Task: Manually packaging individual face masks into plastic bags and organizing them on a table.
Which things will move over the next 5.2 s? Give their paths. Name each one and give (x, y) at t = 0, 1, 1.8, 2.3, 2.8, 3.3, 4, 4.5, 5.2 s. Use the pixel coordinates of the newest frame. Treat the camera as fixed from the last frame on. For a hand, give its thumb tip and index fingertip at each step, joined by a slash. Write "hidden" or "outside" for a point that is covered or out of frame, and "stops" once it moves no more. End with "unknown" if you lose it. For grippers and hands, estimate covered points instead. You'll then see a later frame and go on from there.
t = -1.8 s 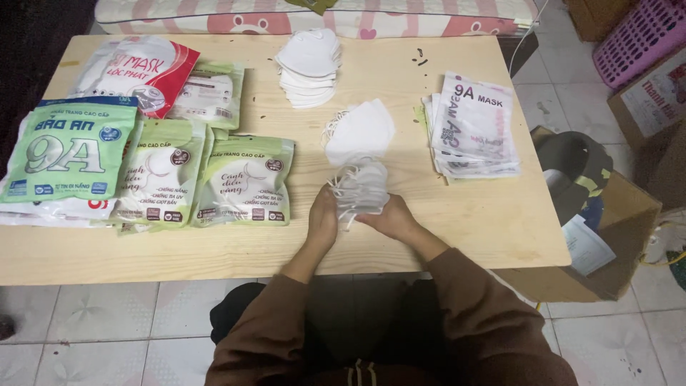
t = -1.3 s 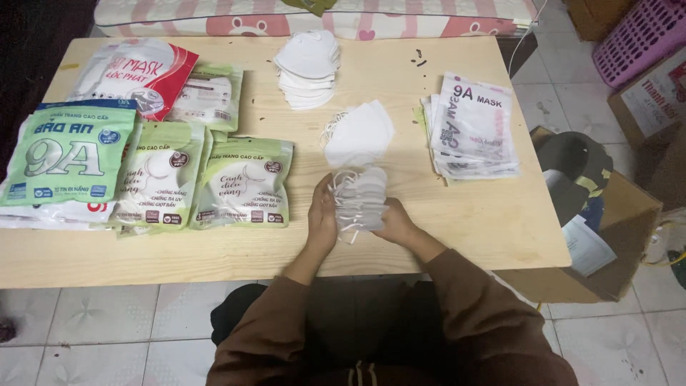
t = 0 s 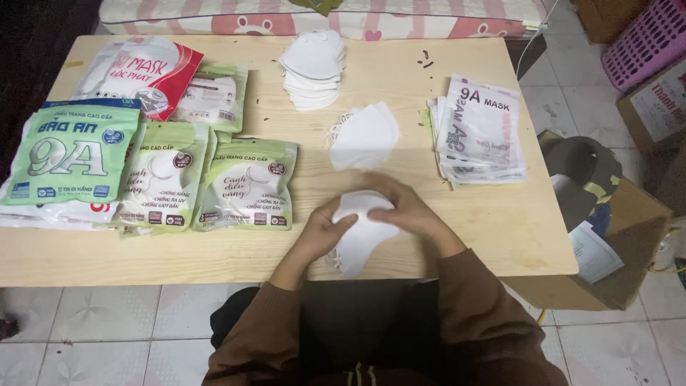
stack of white face masks: (359, 229) (345, 224) stops
left hand: (358, 212)/(359, 198) (322, 187)/(340, 199) (326, 187)/(348, 196) (326, 185)/(346, 195) (326, 187)/(345, 198) (327, 182)/(350, 193) (330, 179)/(353, 189) (326, 183)/(345, 194) (327, 184)/(348, 192)
right hand: (365, 217)/(365, 181) (367, 208)/(352, 201) (352, 225)/(346, 207) (358, 211)/(349, 185) (352, 220)/(345, 203) (358, 216)/(347, 206) (362, 211)/(351, 193) (353, 220)/(346, 204) (351, 222)/(348, 199)

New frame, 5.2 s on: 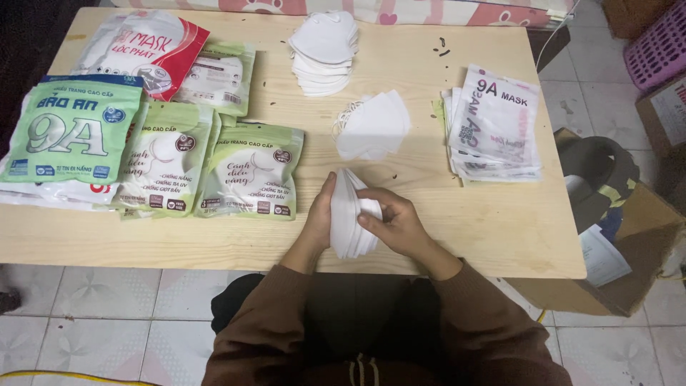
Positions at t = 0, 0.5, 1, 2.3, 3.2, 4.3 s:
stack of white face masks: (352, 213) (351, 213) (352, 213) (360, 218) (350, 180) (280, 159)
left hand: (335, 175)/(356, 184) (336, 175)/(358, 181) (335, 176)/(354, 184) (346, 178)/(357, 196) (353, 196)/(351, 183) (293, 170)/(300, 164)
right hand: (359, 217)/(356, 192) (358, 218)/(356, 192) (363, 210)/(355, 192) (373, 196)/(372, 167) (383, 187)/(389, 173) (481, 164)/(479, 157)

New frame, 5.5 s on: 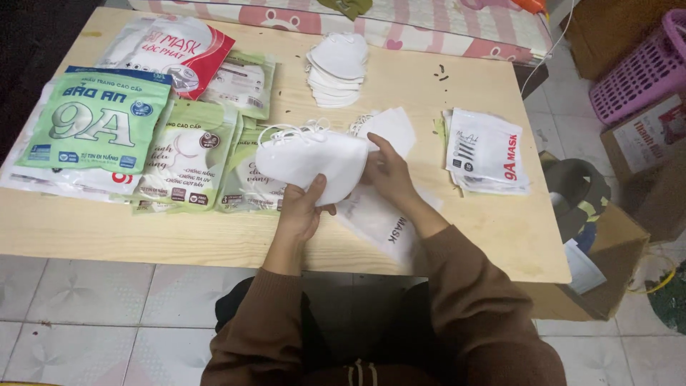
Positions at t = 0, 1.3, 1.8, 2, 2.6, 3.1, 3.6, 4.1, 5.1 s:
stack of white face masks: (313, 164) (480, 239) (439, 239) (440, 236) (422, 235) (397, 213) (406, 222) (402, 268) (189, 156)
clear 9A MASK bag with purple lettering: (386, 220) (376, 205) (372, 202) (378, 203) (388, 206) (386, 196) (406, 219) (408, 258) (190, 146)
left hand: (324, 171)/(327, 167) (417, 243)/(421, 212) (404, 227)/(402, 218) (399, 217)/(400, 211) (412, 225)/(415, 215) (411, 230)/(415, 217) (429, 242)/(431, 220) (398, 244)/(394, 230) (145, 225)/(96, 224)
right hand: (367, 164)/(369, 134) (493, 256)/(497, 246) (455, 253)/(456, 238) (460, 249)/(460, 238) (429, 244)/(431, 236) (418, 225)/(418, 221) (441, 249)/(431, 234) (449, 235)/(443, 223) (188, 155)/(215, 146)

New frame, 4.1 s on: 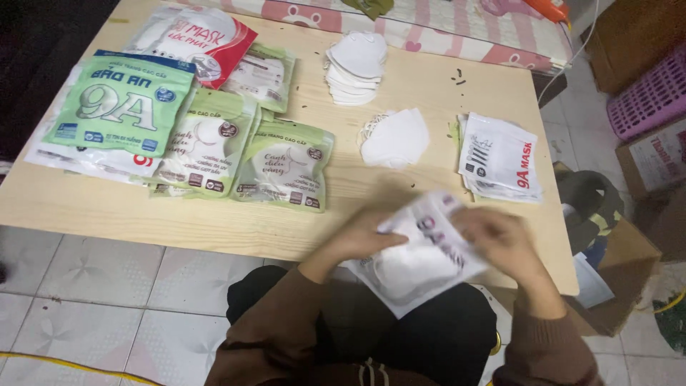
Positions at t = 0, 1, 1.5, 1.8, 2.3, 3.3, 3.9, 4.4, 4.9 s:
stack of white face masks: (413, 263) (210, 140) stops
clear 9A MASK bag with purple lettering: (420, 253) (212, 130) stops
white folded face mask: (397, 137) (397, 137) (397, 137) (396, 137) (395, 136) (397, 193) (380, 220) (380, 221) (367, 214)
white folded face mask: hidden hidden hidden hidden hidden hidden (396, 167) (395, 169) (420, 187)
left hand: (411, 238)/(407, 225) (169, 200)/(124, 195) (308, 197)/(299, 183) (358, 188)/(362, 177) (388, 184)/(393, 174) (385, 180)/(369, 156) (372, 184)/(381, 181) (372, 184)/(382, 185) (358, 177)/(370, 179)
right hand: (462, 234)/(457, 221) (209, 139)/(235, 133) (317, 169)/(319, 155) (412, 138)/(426, 130) (410, 138)/(424, 128) (418, 171)/(419, 165) (406, 172)/(422, 156) (404, 173)/(420, 153) (428, 164)/(428, 152)

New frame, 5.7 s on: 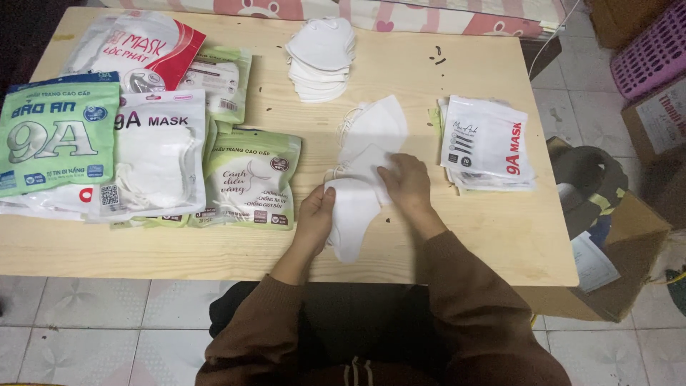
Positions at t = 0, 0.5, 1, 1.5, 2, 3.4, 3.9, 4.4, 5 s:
white folded face mask: (367, 163) (369, 162) (381, 207) (358, 223) (357, 220) (354, 220) (356, 222) (344, 223) hidden
white folded face mask: hidden hidden hidden (363, 161) (368, 164) (361, 169) (368, 169) (390, 209) (355, 221)
right hand: (376, 165)/(388, 156) (388, 161)/(394, 152) (377, 171)/(375, 164) (356, 191)/(359, 190) (371, 177)/(392, 154) (374, 167)/(381, 161) (378, 172)/(387, 155) (389, 179)/(393, 163) (376, 161)/(376, 155)

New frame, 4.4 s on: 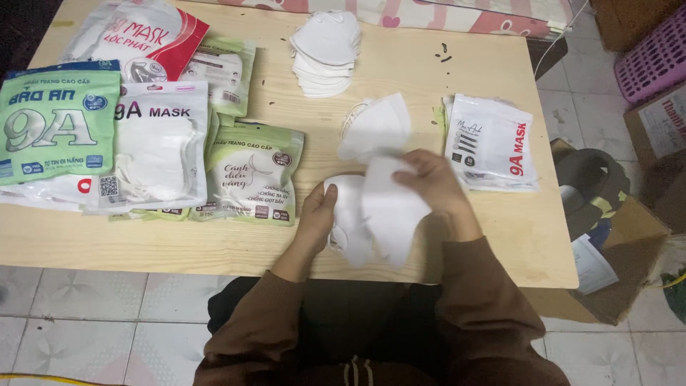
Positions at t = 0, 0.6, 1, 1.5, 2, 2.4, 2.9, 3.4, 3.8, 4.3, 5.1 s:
white folded face mask: (393, 207) (357, 218) (365, 232) (365, 231) (357, 223) hidden hidden hidden hidden hidden hidden
white folded face mask: (378, 124) (378, 124) (374, 128) (373, 128) (394, 165) (361, 220) (363, 220) hidden hidden hidden hidden
white folded face mask: hidden hidden hidden hidden hidden (392, 127) (396, 129) (357, 201) (353, 214) stops
white folded face mask: hidden hidden hidden hidden hidden (362, 132) (362, 132) (362, 132) (362, 132) (373, 126) (382, 167)
left hand: (330, 184)/(341, 181) (339, 186)/(346, 179) (362, 199)/(367, 186) (358, 196)/(366, 186) (344, 186)/(350, 179) (343, 185)/(349, 179) (344, 187)/(347, 181) (336, 182)/(340, 178) (341, 180)/(342, 179) (342, 191)/(339, 180) (339, 190)/(335, 177)
right hand: (393, 177)/(397, 161) (380, 158)/(380, 152) (381, 134)/(409, 114) (385, 139)/(409, 120) (404, 151)/(405, 147) (369, 198)/(367, 196) (399, 145)/(403, 129) (384, 197)/(373, 180) (375, 227)/(358, 212) (366, 158)/(374, 134) (387, 163)/(402, 141)

